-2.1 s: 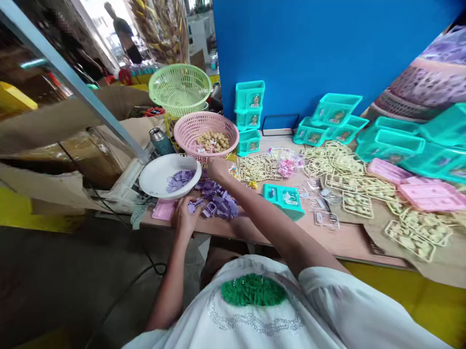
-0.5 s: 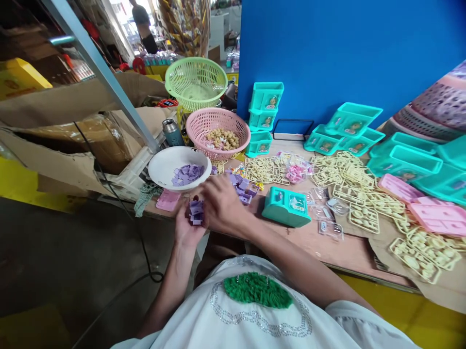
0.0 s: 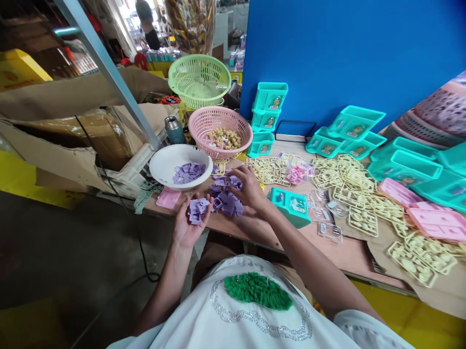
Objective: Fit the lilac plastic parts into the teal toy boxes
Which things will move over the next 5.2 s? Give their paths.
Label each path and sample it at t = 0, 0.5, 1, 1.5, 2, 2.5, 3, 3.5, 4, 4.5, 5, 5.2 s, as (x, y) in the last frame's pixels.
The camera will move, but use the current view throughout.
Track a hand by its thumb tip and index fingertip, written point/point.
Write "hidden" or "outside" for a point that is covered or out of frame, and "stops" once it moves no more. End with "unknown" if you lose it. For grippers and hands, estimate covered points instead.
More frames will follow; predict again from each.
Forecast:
handful of lilac plastic parts: (197, 210) (190, 213) (194, 212) (205, 205) (202, 203) (199, 205) (194, 205) (192, 208) (175, 229) (167, 254) (137, 288) (121, 289)
left hand: (190, 197)/(197, 194) (185, 200)/(192, 193) (185, 199)/(193, 190) (202, 195)/(205, 184) (196, 193)/(200, 180) (191, 196)/(197, 183) (189, 197)/(194, 181) (186, 195)/(193, 181) (168, 219)/(171, 202) (160, 242)/(164, 237) (132, 275)/(136, 264) (108, 286)/(119, 269)
right hand: (227, 185)/(224, 178) (228, 183)/(228, 179) (218, 172)/(216, 171) (220, 192)/(214, 186) (216, 195)/(215, 184) (215, 190)/(215, 193) (220, 191)/(221, 194) (212, 199)/(213, 199) (185, 224)/(179, 217) (164, 238)/(161, 240) (167, 240)/(165, 244) (153, 263)/(159, 259)

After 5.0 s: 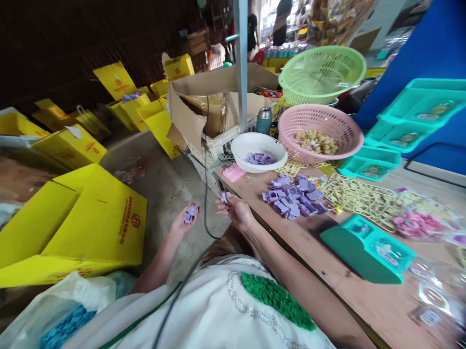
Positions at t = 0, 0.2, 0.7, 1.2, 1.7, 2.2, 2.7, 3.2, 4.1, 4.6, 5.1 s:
handful of lilac plastic parts: (191, 214) (184, 208) (189, 201) (193, 201) (210, 197) (229, 187) (235, 183) (237, 185) (245, 195) (246, 210) (247, 182)
left hand: (192, 205)/(197, 201) (180, 201)/(188, 197) (181, 191)/(189, 184) (185, 190)/(196, 181) (208, 187)/(212, 182) (227, 174)/(233, 167) (236, 170)/(240, 168) (238, 174)/(243, 170) (251, 178)/(248, 181) (250, 191)/(254, 189) (250, 171)/(254, 177)
right hand: (224, 193)/(220, 197) (210, 201)/(212, 204) (204, 186)/(203, 188) (204, 190)/(203, 191) (219, 190)/(216, 182) (267, 151)/(262, 154) (262, 155)/(258, 153) (260, 136)/(259, 138) (251, 183)/(254, 182) (243, 182)/(244, 167) (258, 160)/(255, 141)

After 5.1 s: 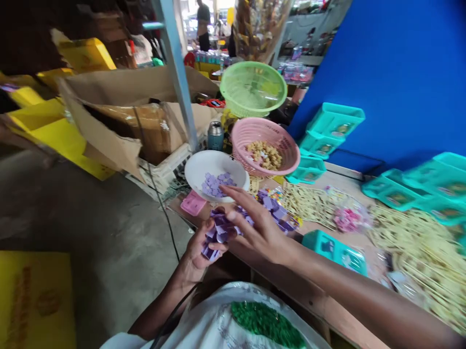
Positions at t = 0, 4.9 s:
right hand: (231, 222)/(220, 191) (91, 172)/(100, 158)

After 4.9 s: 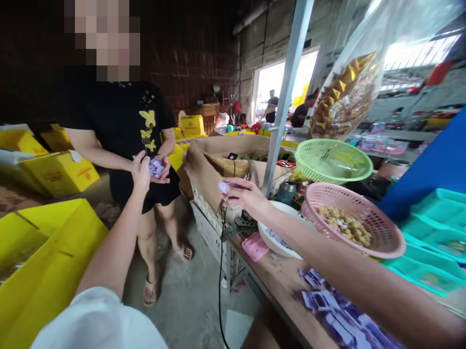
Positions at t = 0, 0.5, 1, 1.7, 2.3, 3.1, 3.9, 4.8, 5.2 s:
lilac plastic part: hidden hidden hidden hidden (312, 293) (351, 302) outside outside outside
right hand: (221, 189)/(223, 182) (175, 164)/(169, 159) (172, 162)/(173, 162) (282, 176)/(272, 177) outside outside outside outside outside

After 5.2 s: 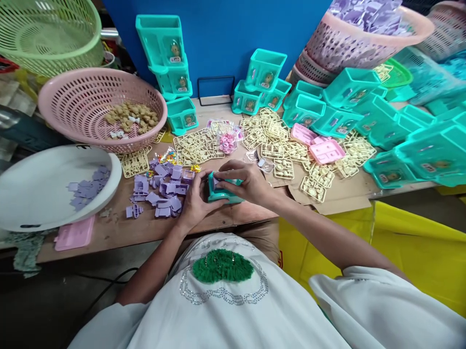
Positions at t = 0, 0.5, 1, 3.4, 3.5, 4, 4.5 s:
left hand: (228, 200)/(211, 173) (225, 201)/(214, 178) (224, 201)/(211, 187) unknown
right hand: (217, 184)/(210, 178) (218, 183)/(214, 185) (222, 185)/(211, 180) (224, 189)/(214, 182) (225, 189)/(214, 181) (221, 184)/(215, 176) (219, 185)/(212, 175)

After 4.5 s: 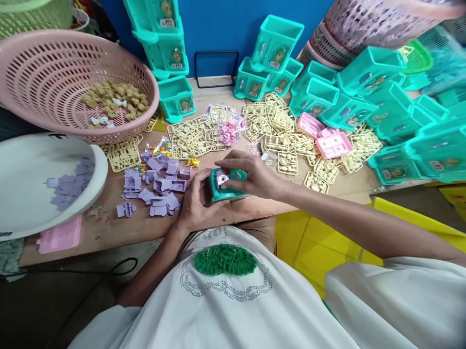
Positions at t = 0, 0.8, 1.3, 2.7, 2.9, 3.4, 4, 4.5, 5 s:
teal toy box: (229, 185) (230, 186) (228, 189) (231, 190) (232, 190) (233, 191) stops
lilac plastic part: (221, 179) (224, 179) (226, 181) (225, 185) (226, 185) (225, 186) (222, 184) (222, 184) (230, 188)
left hand: (226, 201)/(211, 171) (228, 202)/(210, 172) (228, 203)/(214, 169) (231, 206)/(219, 169) (231, 206)/(219, 169) (226, 208)/(220, 169) (222, 207)/(221, 178) (221, 205)/(221, 177) (228, 210)/(220, 171)
right hand: (220, 183)/(212, 171) (226, 183)/(218, 165) (228, 186)/(217, 179) (228, 190)/(218, 182) (226, 189)/(217, 185) (232, 190)/(214, 186) (226, 193)/(223, 205) (223, 190)/(226, 200) (232, 195)/(222, 184)

